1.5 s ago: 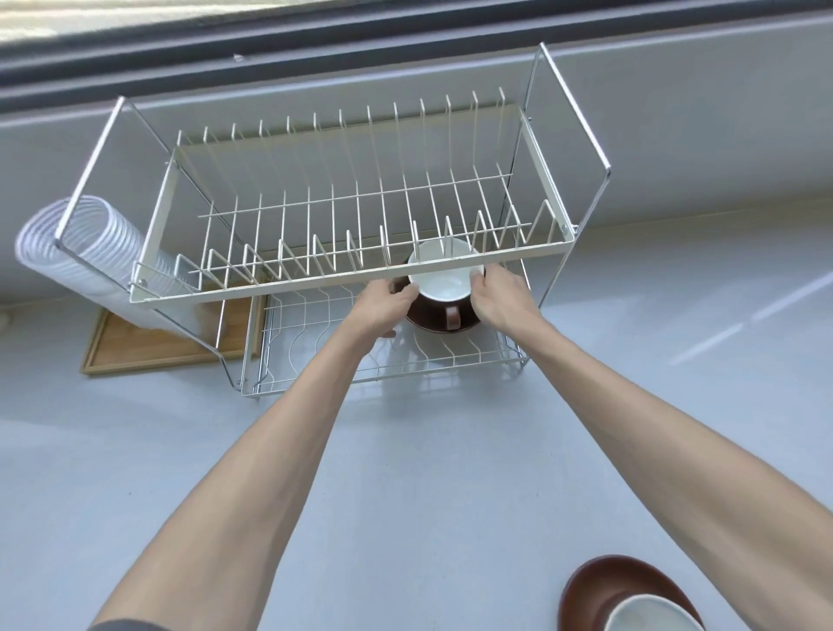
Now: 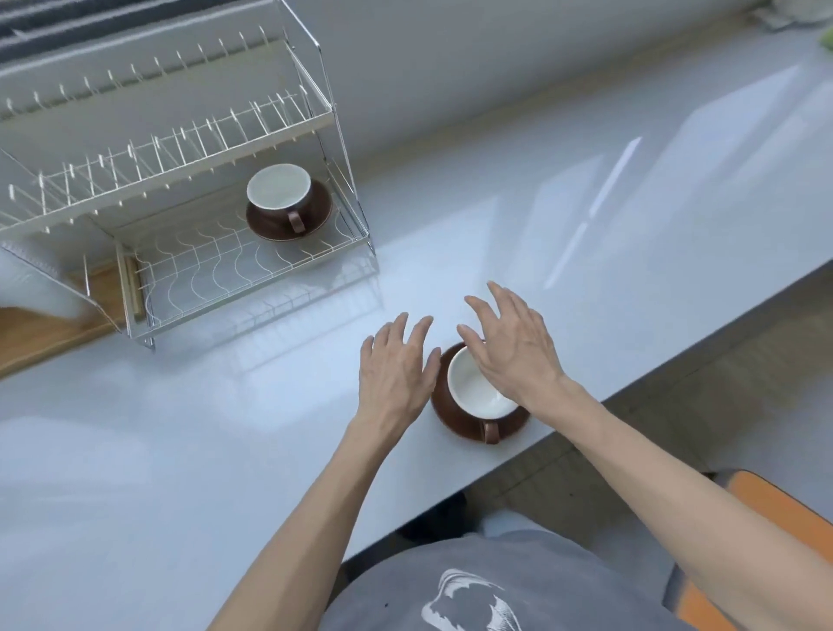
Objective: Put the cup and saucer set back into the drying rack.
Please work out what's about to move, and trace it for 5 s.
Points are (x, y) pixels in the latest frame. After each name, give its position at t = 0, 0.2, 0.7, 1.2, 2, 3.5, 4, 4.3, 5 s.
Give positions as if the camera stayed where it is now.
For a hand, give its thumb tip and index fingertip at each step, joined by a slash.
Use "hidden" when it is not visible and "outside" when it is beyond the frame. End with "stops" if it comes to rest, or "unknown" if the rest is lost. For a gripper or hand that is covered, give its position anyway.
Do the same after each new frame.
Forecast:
brown and white cup with saucer: (482, 389) (482, 389) (482, 389) (480, 390) (402, 368) (203, 284) (185, 263) (186, 253) (178, 242)
left hand: (435, 348)/(424, 318) (446, 363)/(434, 333) (451, 363)/(440, 358) (457, 362)/(448, 358) (363, 346)/(361, 343) (141, 263)/(167, 273) (131, 237)/(142, 248) (127, 224)/(150, 246) (138, 236)/(150, 250)
right hand: (465, 327)/(474, 299) (485, 343)/(494, 317) (501, 356)/(503, 345) (510, 353)/(510, 380) (414, 322)/(428, 351) (198, 231)/(215, 261) (192, 216)/(201, 239) (181, 211)/(197, 234) (169, 207)/(194, 222)

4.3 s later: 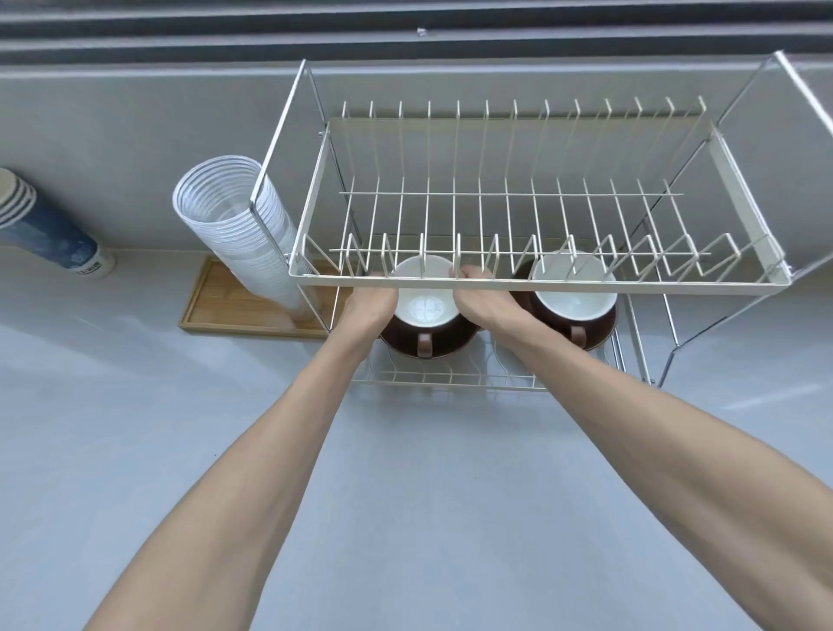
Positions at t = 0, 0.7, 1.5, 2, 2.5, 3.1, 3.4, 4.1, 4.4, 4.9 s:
left hand: (400, 268)/(397, 282) (400, 281)/(400, 293) (511, 366)/(498, 332) (549, 318)/(527, 297) (558, 274)/(523, 291) (545, 293)/(520, 294) (518, 326)/(522, 313) (396, 272)/(383, 267) (398, 268)/(389, 267) (389, 293)/(394, 311)
right hand: (452, 267)/(449, 292) (449, 265)/(457, 281) (577, 350)/(577, 316) (594, 307)/(606, 312) (619, 282)/(604, 297) (618, 288)/(602, 305) (600, 296)/(564, 300) (453, 277)/(463, 271) (460, 261)/(463, 267) (465, 272)/(459, 281)

